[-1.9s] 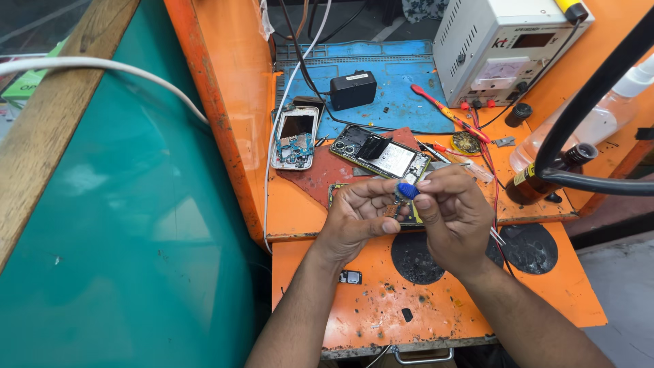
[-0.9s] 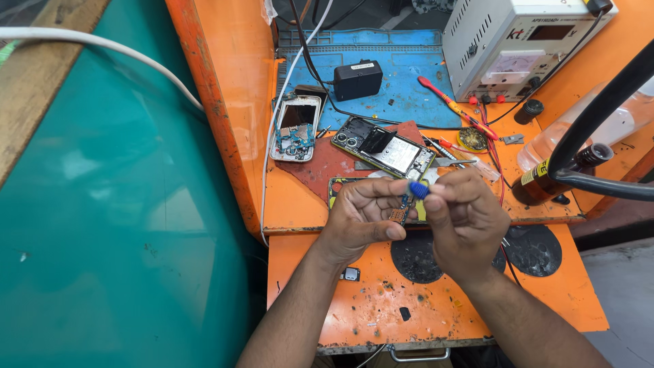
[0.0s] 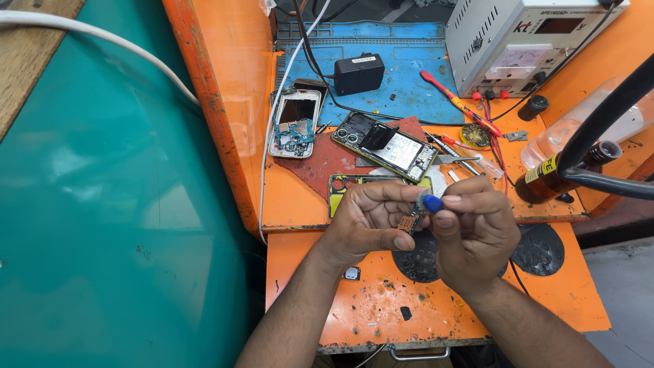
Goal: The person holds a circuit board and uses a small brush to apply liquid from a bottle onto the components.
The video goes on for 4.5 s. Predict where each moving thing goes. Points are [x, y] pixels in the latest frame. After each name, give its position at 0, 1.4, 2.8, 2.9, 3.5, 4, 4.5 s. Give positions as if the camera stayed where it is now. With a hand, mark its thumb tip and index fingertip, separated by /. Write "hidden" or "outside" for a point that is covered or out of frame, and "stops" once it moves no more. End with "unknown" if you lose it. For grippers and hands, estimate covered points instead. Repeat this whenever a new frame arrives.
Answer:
right hand: [445, 216]/[457, 202] [438, 210]/[441, 202] [440, 203]/[445, 196] [434, 214]/[439, 204] [446, 213]/[454, 204] [443, 212]/[450, 201] [436, 209]/[439, 199]

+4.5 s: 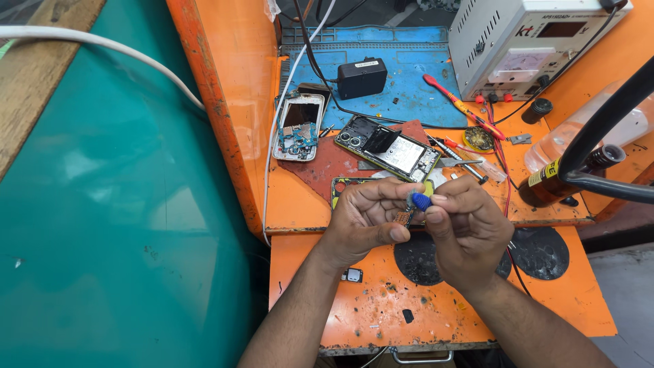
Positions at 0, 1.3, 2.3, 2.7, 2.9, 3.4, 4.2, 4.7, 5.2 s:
small blue circuit board: [407, 212] [407, 207] [409, 205] [408, 203] [411, 201] [424, 206] [431, 224] [428, 215] [429, 214]
small blue brush: [421, 201] [423, 190] [423, 192] [422, 192] [426, 188] [477, 180] [476, 227] stops
left hand: [402, 233]/[412, 193] [400, 226]/[412, 185] [401, 223]/[417, 186] [404, 220]/[421, 177] [406, 217]/[423, 176] [408, 222]/[433, 185] [413, 242]/[436, 203] [399, 214]/[438, 204] [397, 208]/[437, 207]
right hand: [436, 209]/[439, 199] [436, 204]/[438, 199] [440, 200]/[443, 196] [434, 204]/[436, 195] [442, 201]/[447, 194] [482, 193]/[502, 176] [452, 228]/[474, 206] [448, 218]/[459, 209] [450, 219]/[463, 209]

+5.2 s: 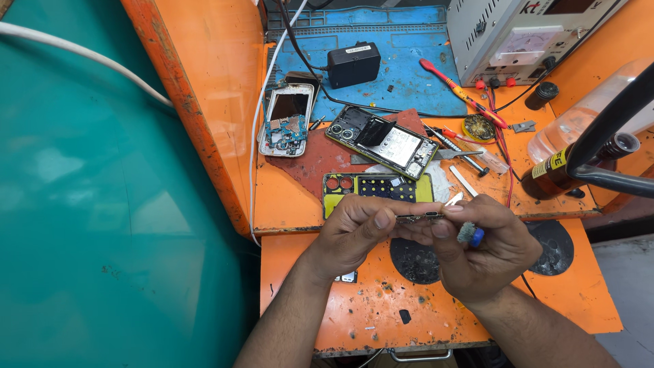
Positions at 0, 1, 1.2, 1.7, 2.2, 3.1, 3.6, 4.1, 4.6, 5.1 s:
small blue circuit board: [419, 217] [394, 197] [393, 198] [392, 201] [388, 196] [389, 197] [385, 196] [386, 195] [386, 199] [384, 205]
small blue brush: [472, 235] [421, 202] [416, 205] [407, 207] [400, 204] [393, 216] [391, 213] [389, 211] [394, 209] [431, 224]
left hand: [384, 212]/[428, 209] [384, 194]/[406, 186] [383, 195]/[405, 188] [380, 198]/[400, 195] [378, 193]/[394, 193] [378, 194]/[398, 185] [374, 193]/[396, 183] [375, 193]/[396, 184] [378, 195]/[399, 187] [376, 202]/[400, 189]
right hand: [443, 223]/[456, 211] [436, 214]/[426, 185] [430, 216]/[425, 190] [419, 217]/[411, 194] [411, 211]/[407, 190] [401, 221]/[396, 203] [402, 217]/[399, 197] [402, 214]/[401, 193] [401, 213]/[399, 194] [437, 232]/[447, 205]

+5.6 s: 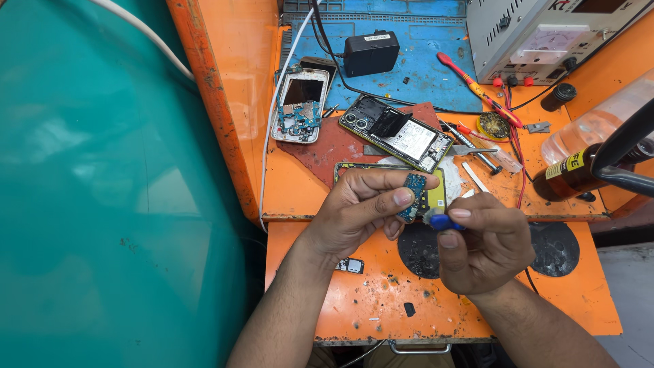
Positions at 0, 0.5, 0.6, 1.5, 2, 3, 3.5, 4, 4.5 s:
small blue circuit board: [413, 197] [413, 195] [411, 196] [409, 192] [409, 191] [407, 188] [409, 183] [410, 178] [409, 168]
small blue brush: [441, 222] [430, 210] [424, 215] [420, 206] [421, 205] [422, 199] [425, 195] [426, 191] [453, 174]
left hand: [405, 193]/[429, 182] [404, 192]/[427, 183] [403, 191]/[428, 182] [402, 187]/[421, 179] [402, 188]/[421, 178] [401, 184]/[421, 176] [401, 183]/[420, 172] [405, 177]/[422, 164] [404, 173]/[414, 156]
right hand: [452, 229]/[467, 212] [436, 220]/[447, 209] [434, 220]/[442, 209] [434, 210]/[442, 202] [431, 208]/[439, 201] [427, 204]/[439, 201] [429, 202]/[441, 199] [430, 201]/[441, 198] [458, 189]/[467, 179]

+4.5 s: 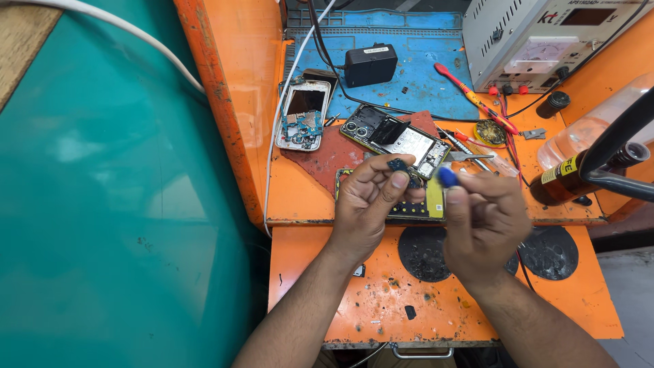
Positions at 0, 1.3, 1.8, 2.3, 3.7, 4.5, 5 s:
small blue circuit board: [405, 173] [408, 180] [401, 177] [410, 183] stops
small blue brush: [448, 178] [438, 184] [430, 184] [432, 184] [456, 195] [442, 191] [439, 191]
left hand: [400, 177]/[410, 161] [404, 184]/[410, 171] [399, 179]/[406, 170] [405, 188]/[413, 175] stops
right hand: [452, 192]/[461, 182] [451, 196]/[460, 183] [443, 195]/[449, 185] [444, 196]/[448, 186] [466, 207]/[481, 195] [452, 203]/[464, 192] [447, 202]/[457, 192]

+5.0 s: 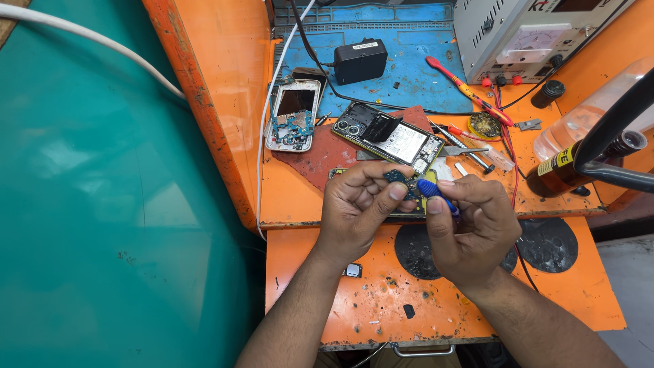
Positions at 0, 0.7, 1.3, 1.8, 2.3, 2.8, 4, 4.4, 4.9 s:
small blue circuit board: [403, 184] [404, 182] [401, 181] [398, 180] [406, 181] [379, 180] [395, 192] [396, 195] [404, 201]
small blue brush: [430, 190] [430, 187] [427, 187] [425, 185] [428, 185] [434, 181] [444, 204] [445, 211] [430, 216]
left hand: [398, 189]/[405, 172] [399, 187]/[407, 172] [395, 186]/[403, 171] [394, 183]/[401, 168] [401, 186]/[407, 170] [370, 182]/[384, 168] [388, 192]/[401, 181] [387, 193]/[405, 184] [397, 201]/[414, 190]
right hand: [439, 200]/[449, 190] [438, 197]/[449, 188] [435, 196]/[445, 189] [431, 196]/[441, 191] [437, 194]/[447, 188] [440, 194]/[449, 185] [456, 213]/[469, 196] [457, 219]/[469, 199] [442, 229]/[450, 207]

